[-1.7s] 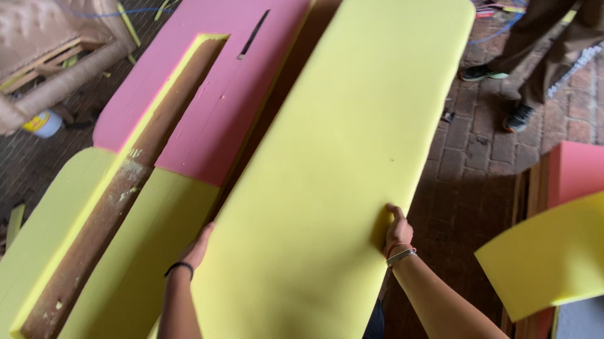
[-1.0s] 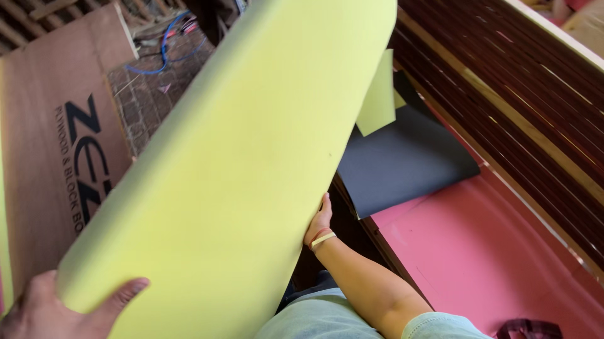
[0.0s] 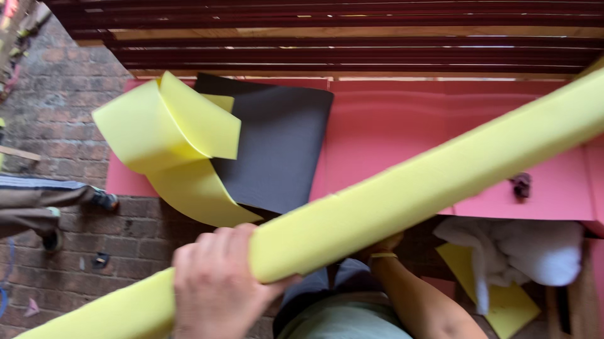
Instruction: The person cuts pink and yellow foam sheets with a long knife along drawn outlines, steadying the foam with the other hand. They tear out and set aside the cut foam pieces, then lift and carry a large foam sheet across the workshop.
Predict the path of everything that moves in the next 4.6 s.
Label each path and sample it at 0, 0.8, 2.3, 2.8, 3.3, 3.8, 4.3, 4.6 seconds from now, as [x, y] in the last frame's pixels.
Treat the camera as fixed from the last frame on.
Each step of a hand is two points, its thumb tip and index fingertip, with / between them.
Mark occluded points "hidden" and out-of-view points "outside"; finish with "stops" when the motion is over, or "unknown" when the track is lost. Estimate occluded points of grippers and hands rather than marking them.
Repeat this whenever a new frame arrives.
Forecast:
long yellow foam-covered wooden panel: [349, 221] [334, 144] [334, 144] hidden hidden hidden hidden hidden
left hand: [299, 275]/[252, 229] [213, 267]/[220, 260] outside outside outside outside outside outside
right hand: [383, 208]/[360, 199] [374, 244]/[367, 254] outside outside outside outside outside outside

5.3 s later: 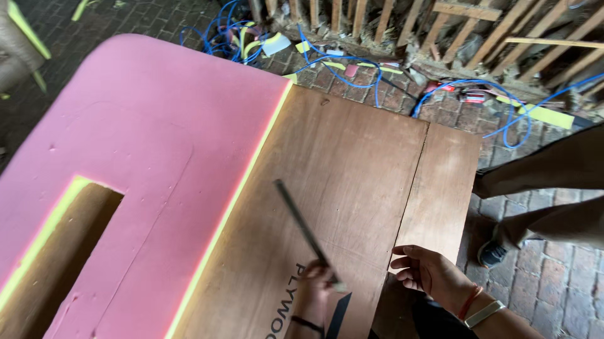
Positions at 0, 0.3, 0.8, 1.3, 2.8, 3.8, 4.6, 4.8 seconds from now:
long dark knife blade: [309, 235] [339, 219] [358, 193] [359, 150] hidden hidden hidden hidden
left hand: [331, 267]/[330, 263] [353, 240]/[350, 237] [376, 206]/[370, 199] [371, 147]/[371, 143] outside outside outside outside
right hand: [408, 249]/[393, 252] [440, 218]/[422, 221] [513, 132]/[490, 138] [487, 71]/[477, 78] outside outside outside outside

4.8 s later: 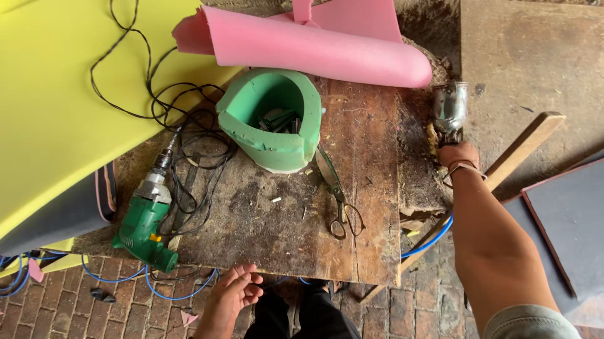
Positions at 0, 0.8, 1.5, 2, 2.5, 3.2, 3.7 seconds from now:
metal spray gun with blue hose: [450, 113] [305, 197] [486, 123] [458, 118] hidden hidden hidden
left hand: [246, 275]/[254, 269] [299, 328]/[309, 294] outside/[280, 314] [278, 323]/[279, 302] [195, 328]/[195, 311] outside outside
right hand: [438, 140]/[455, 142] [298, 242]/[302, 243] [440, 164]/[468, 155] [440, 144]/[459, 140] [226, 238]/[228, 228] outside outside

